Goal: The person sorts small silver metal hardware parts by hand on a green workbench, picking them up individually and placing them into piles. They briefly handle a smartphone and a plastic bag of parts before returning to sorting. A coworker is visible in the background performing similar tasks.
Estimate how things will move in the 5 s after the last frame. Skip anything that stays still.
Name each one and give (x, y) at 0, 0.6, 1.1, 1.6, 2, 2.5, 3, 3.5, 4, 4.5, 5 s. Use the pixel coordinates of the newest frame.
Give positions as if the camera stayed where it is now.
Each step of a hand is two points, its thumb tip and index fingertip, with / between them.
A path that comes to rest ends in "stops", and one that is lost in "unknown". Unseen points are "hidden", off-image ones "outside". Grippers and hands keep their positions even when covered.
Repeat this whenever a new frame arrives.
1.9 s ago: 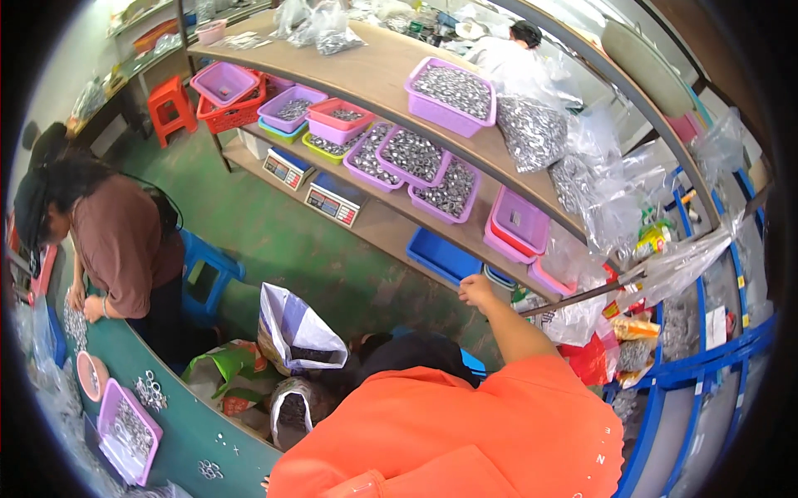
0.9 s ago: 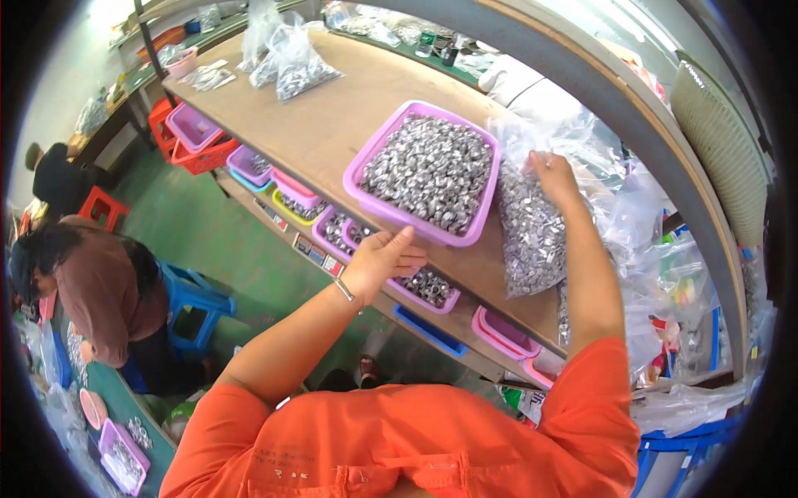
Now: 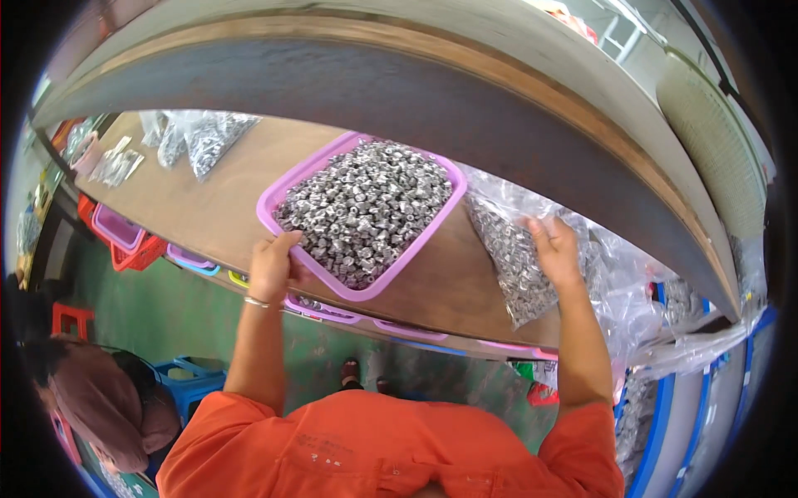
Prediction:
large clear plastic parts bag: (517, 255) (510, 268) (554, 272) (551, 297) (543, 297) (537, 305) (512, 279) (503, 277) (503, 283) (514, 292) (520, 297)
left hand: (294, 232)/(298, 253) (511, 189)/(517, 194) (525, 202)/(525, 203) (581, 402)/(560, 386) (567, 395)/(547, 389) (518, 266)/(500, 295) (468, 218)/(451, 236) (434, 279)/(409, 252) (415, 237)/(427, 237) (423, 282)/(430, 299) (491, 346)/(484, 318)
right hand: (533, 222)/(530, 219) (542, 209)/(545, 200) (648, 288)/(641, 272) (658, 287)/(644, 287) (614, 305)/(598, 307) (609, 302)/(598, 303) (491, 301)/(502, 282) (486, 319)/(497, 304) (469, 322)/(491, 294) (511, 295)/(514, 280) (494, 395)/(497, 381)

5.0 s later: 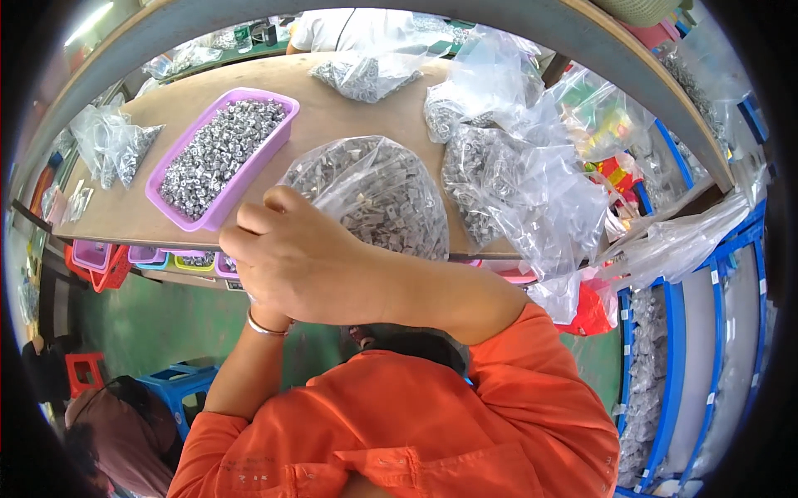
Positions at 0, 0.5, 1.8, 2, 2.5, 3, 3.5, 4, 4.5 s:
large clear plastic parts bag: (368, 199) (356, 221) (367, 224) (360, 222) (269, 303) (285, 497) outside outside outside
left hand: (314, 252)/(294, 221) (304, 268)/(302, 272) (336, 291)/(330, 278) (315, 297)/(310, 290) (278, 437)/(261, 442) outside outside outside outside
right hand: (265, 291)/(259, 273) (390, 136)/(375, 159) (404, 140)/(387, 152) (406, 147)/(389, 158) (345, 222)/(328, 233) (243, 475)/(254, 479) outside outside outside

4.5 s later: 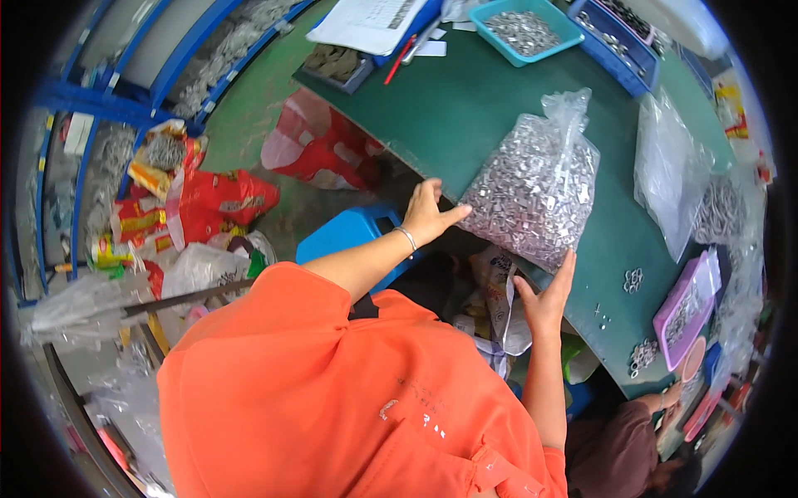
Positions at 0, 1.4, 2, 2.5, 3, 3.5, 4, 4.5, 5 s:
large clear plastic parts bag: (534, 187) (557, 153) (562, 148) (583, 132) (554, 157) (561, 155) (554, 157) (564, 170) (612, 148)
heap of small silver metal parts: hidden hidden hidden (593, 113) (561, 149) (566, 148) (561, 151) (574, 159) (625, 103)
left hand: (469, 208)/(445, 180) (481, 143)/(459, 157) (509, 138)/(491, 147) (542, 83)/(522, 92) (455, 162)/(448, 168) (486, 144)/(473, 133) (485, 179)/(469, 192) (492, 196)/(464, 201) (572, 64)/(542, 75)
right hand: (520, 280)/(574, 249) (526, 245)/(556, 249) (533, 237)/(560, 239) (575, 229)/(580, 225) (538, 262)/(528, 265) (580, 257)/(571, 263) (533, 243)/(520, 255) (556, 267)/(549, 280) (665, 224)/(656, 248)

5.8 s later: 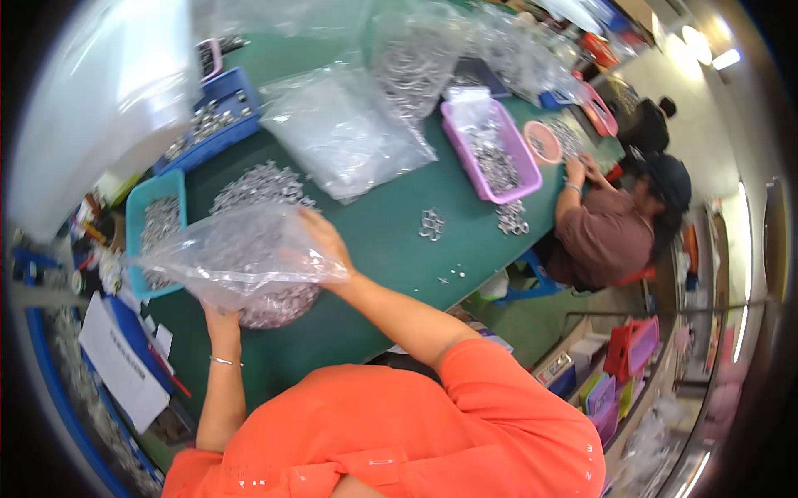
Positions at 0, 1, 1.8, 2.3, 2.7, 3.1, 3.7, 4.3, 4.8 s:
large clear plastic parts bag: (249, 259) (274, 216) (274, 282) (288, 305) (278, 308) (268, 269) (276, 282) (312, 336) (319, 372)
heap of small silver metal parts: (264, 237) (285, 254) (250, 225) (256, 239) (256, 223) (260, 214) (250, 233) (272, 256) (272, 256)
left hand: (216, 290)/(202, 277) (215, 194)/(223, 201) (218, 292)/(230, 283) (218, 339)/(243, 336) (236, 338)/(216, 326) (269, 273)/(247, 249) (218, 299)/(215, 281) (272, 378)/(270, 369) (273, 414)/(265, 412)
right hand: (293, 247)/(298, 218) (280, 161)/(282, 163) (339, 292)/(343, 295) (337, 348)/(336, 286) (316, 322)/(309, 284) (289, 275)/(291, 229) (329, 314)/(321, 276) (390, 357)/(384, 354) (417, 372)/(424, 367)

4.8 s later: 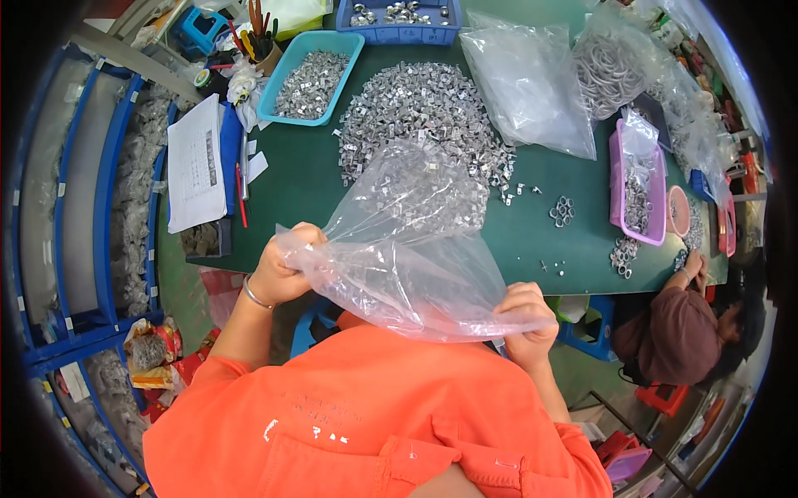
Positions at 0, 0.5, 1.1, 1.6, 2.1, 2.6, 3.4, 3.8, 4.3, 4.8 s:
large clear plastic parts bag: (409, 255) (400, 282) (432, 158) (416, 206) (419, 194) (472, 87) (510, 91) (516, 81) (522, 93) (522, 93)
left hand: (329, 273)/(323, 266) (309, 286)/(303, 273) (357, 217)/(350, 178) (336, 182)/(327, 171) (349, 214)/(338, 208) (331, 158)/(327, 145) (515, 86)/(520, 68) (506, 65)/(507, 58) (433, 327)/(434, 315) (408, 316)/(396, 314)
right hand: (493, 316)/(504, 313) (490, 312)/(489, 301) (534, 177)/(534, 172) (517, 211)/(511, 208) (480, 214)/(492, 215) (541, 142)/(542, 132) (508, 326)/(518, 321) (441, 416)/(440, 416) (493, 413)/(492, 412) (487, 332)/(488, 333)

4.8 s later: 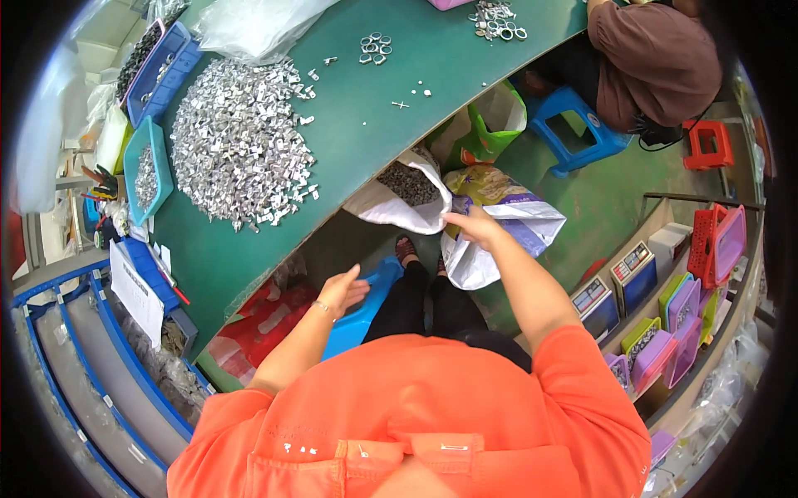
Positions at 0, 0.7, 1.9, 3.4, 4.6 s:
white woven sack with colorful print: (401, 193) (410, 213) (412, 190) (379, 210) (287, 273)
blue plastic stool: (362, 309) (362, 309) (353, 345) (395, 362) (316, 353)
left hand: (357, 266)/(357, 273) (396, 235)/(395, 248) (394, 377)/(401, 390) (433, 373)/(443, 379) (274, 371)/(276, 370)
right hand: (445, 219)/(460, 219) (442, 264)/(439, 266) (490, 174)/(487, 184) (391, 215)/(391, 213) (273, 328)/(280, 324)

